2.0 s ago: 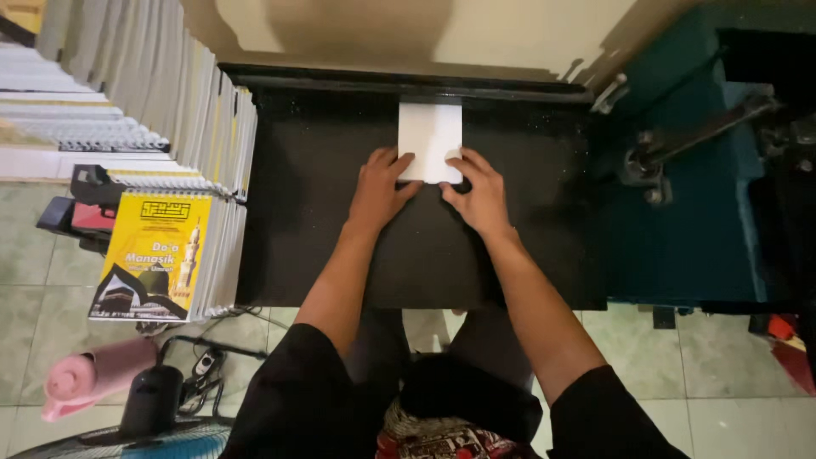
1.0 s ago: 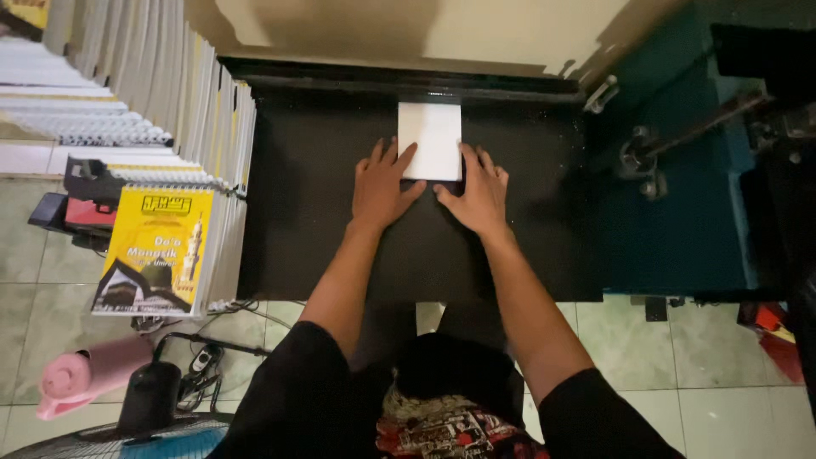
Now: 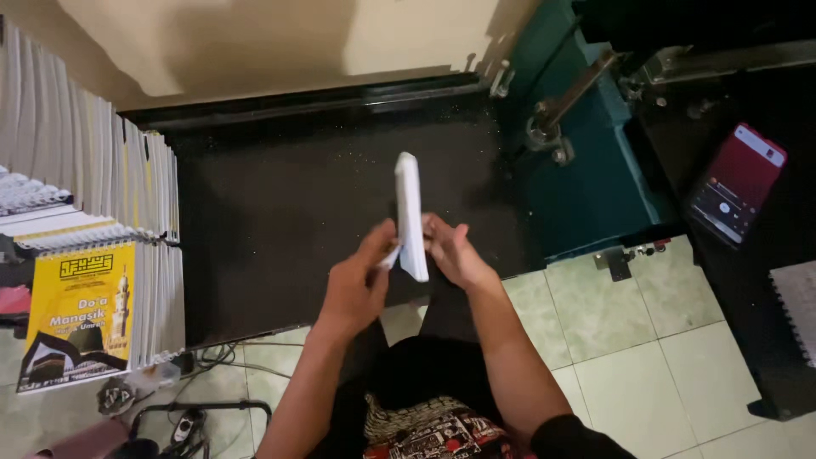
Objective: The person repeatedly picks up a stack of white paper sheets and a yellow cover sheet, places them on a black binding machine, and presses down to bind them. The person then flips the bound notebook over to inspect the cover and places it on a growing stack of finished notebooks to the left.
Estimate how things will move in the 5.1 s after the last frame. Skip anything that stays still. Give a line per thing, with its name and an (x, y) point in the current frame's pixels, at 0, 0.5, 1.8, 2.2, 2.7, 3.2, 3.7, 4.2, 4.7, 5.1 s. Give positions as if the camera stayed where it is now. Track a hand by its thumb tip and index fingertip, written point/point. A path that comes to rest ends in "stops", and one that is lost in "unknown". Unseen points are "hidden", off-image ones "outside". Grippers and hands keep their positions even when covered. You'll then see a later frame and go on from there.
spiral notebook with yellow cover: (411, 217) (431, 245) (429, 289) (378, 231) (392, 247) (393, 246) (362, 230) (131, 324) (81, 291) (94, 286)
left hand: (385, 274)/(398, 236) (413, 301)/(411, 282) (402, 284)/(399, 227) (362, 231)/(352, 211) (382, 248)/(372, 236) (388, 248)/(376, 234) (361, 259)/(326, 242) (202, 338)/(114, 320) (137, 290)/(46, 284) (150, 284)/(40, 269)
right hand: (465, 236)/(411, 221) (466, 254)/(410, 229) (479, 323)/(411, 262) (414, 257)/(435, 218) (407, 248)/(411, 241) (401, 246)/(404, 232) (381, 258)/(388, 246) (364, 264)/(367, 248) (374, 255)/(375, 251) (376, 254)/(377, 251)

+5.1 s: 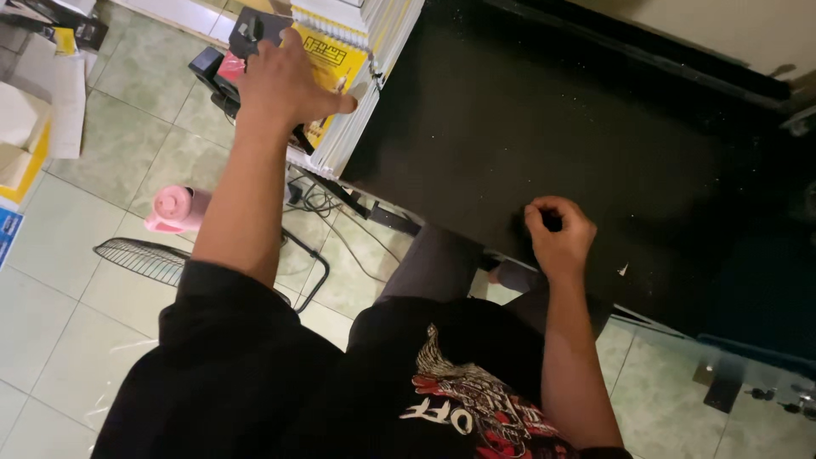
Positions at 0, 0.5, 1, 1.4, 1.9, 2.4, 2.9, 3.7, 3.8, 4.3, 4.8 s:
spiral notebook with yellow cover: (319, 89) (318, 91) (316, 90) (316, 91) (316, 83) (314, 88) (305, 99) (301, 92) stops
left hand: (355, 114)/(294, 51) (355, 115)/(290, 50) (359, 114)/(295, 46) (364, 122)/(292, 47) (360, 113)/(285, 35) (358, 119)/(293, 43) (316, 98)/(281, 74) (299, 166)/(277, 132) (302, 171)/(277, 135) stops

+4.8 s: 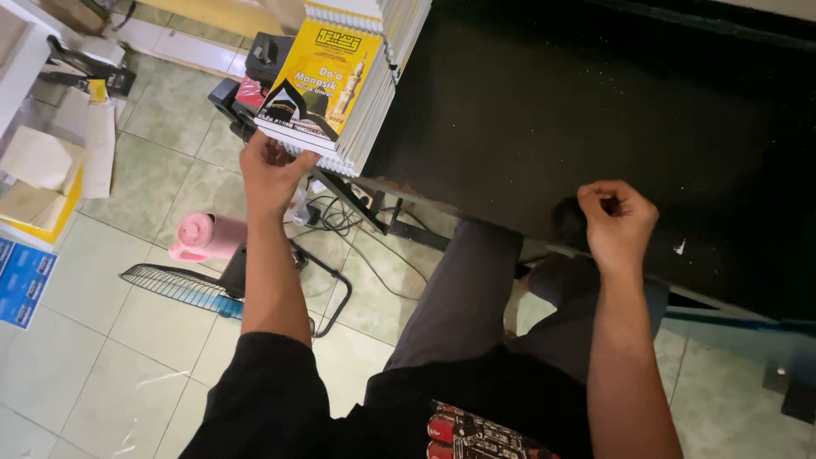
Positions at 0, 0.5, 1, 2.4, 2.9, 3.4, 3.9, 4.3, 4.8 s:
spiral notebook with yellow cover: (321, 80) (322, 80) outside hidden hidden hidden hidden hidden (310, 83)
spiral notebook with yellow cover: hidden hidden hidden hidden hidden hidden hidden outside (565, 233)
left hand: (323, 158)/(296, 136) (317, 156)/(297, 131) (448, 79)/(433, 46) (652, 352)/(619, 366) unknown
right hand: (588, 196)/(587, 194) (588, 197)/(588, 196) (766, 206)/(767, 204) outside unknown

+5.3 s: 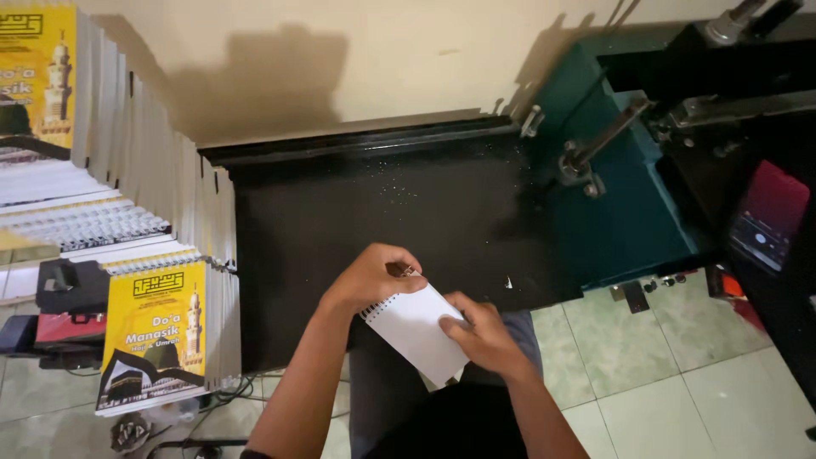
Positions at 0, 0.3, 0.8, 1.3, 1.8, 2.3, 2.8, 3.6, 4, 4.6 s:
spiral notebook with yellow cover: (421, 330) (419, 324) (435, 319) (432, 323) (419, 268) (409, 241) (399, 201) (397, 190) stops
left hand: (428, 295)/(424, 282) (421, 289)/(416, 273) (406, 311)/(410, 300) (395, 317)/(402, 305) (386, 271)/(360, 247) (402, 294)/(397, 265) (401, 247)/(388, 217) (398, 234)/(346, 182) (399, 236)/(331, 183) (417, 241)/(366, 194)
right hand: (442, 328)/(441, 323) (441, 324)/(441, 321) (459, 317)/(454, 311) (453, 321)/(449, 319) (440, 273)/(435, 262) (436, 291)/(432, 265) (422, 246)/(423, 221) (419, 228)/(440, 194) (421, 233)/(459, 185) (424, 251)/(444, 200)

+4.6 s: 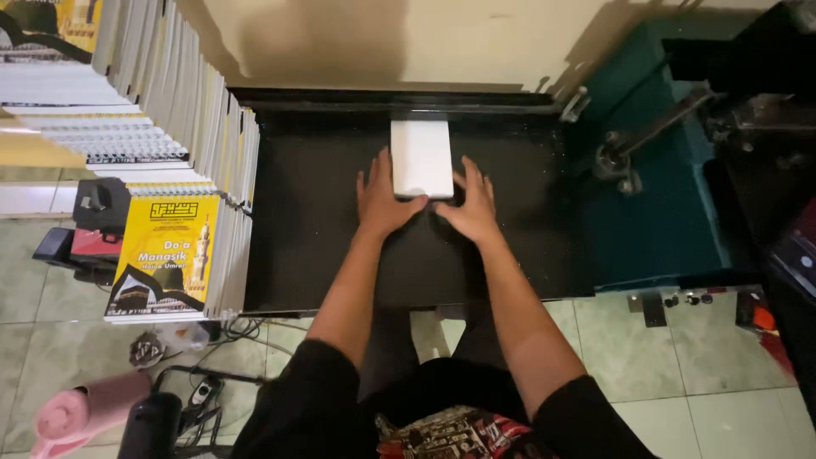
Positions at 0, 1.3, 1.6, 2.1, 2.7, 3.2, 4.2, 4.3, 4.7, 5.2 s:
spiral notebook with yellow cover: (422, 157) (500, 227) (497, 226) (493, 237) (436, 235) (441, 232) (438, 230) (432, 229) (403, 233) (155, 228)
left hand: (431, 207)/(387, 151) (474, 262)/(488, 255) (466, 236)/(475, 226) (512, 210)/(510, 182) (445, 230)/(429, 206) (438, 241)/(430, 214) (432, 223)/(425, 214) (420, 213)/(405, 197) (428, 275)/(385, 248) (218, 249)/(125, 224)
right hand: (436, 219)/(466, 170) (503, 244)/(490, 218) (504, 245)/(488, 227) (508, 261)/(477, 239) (484, 250)/(495, 233) (451, 236)/(460, 216) (439, 250)/(452, 223) (441, 253)/(450, 232) (422, 272)/(431, 261) (425, 269)/(430, 262)

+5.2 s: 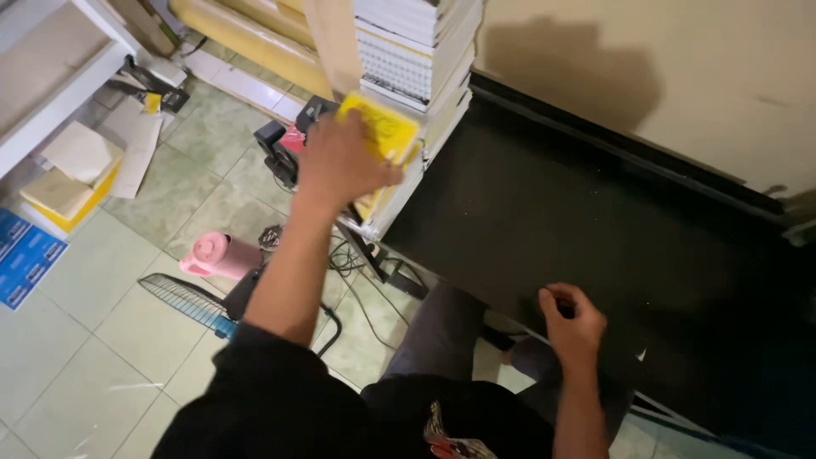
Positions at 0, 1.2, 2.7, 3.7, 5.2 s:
spiral notebook with yellow cover: (376, 149) (371, 168) (377, 161) (377, 162) hidden
right hand: (544, 301)/(550, 298) (547, 309)/(549, 305) (550, 301)/(552, 299) (559, 296)/(565, 297) outside

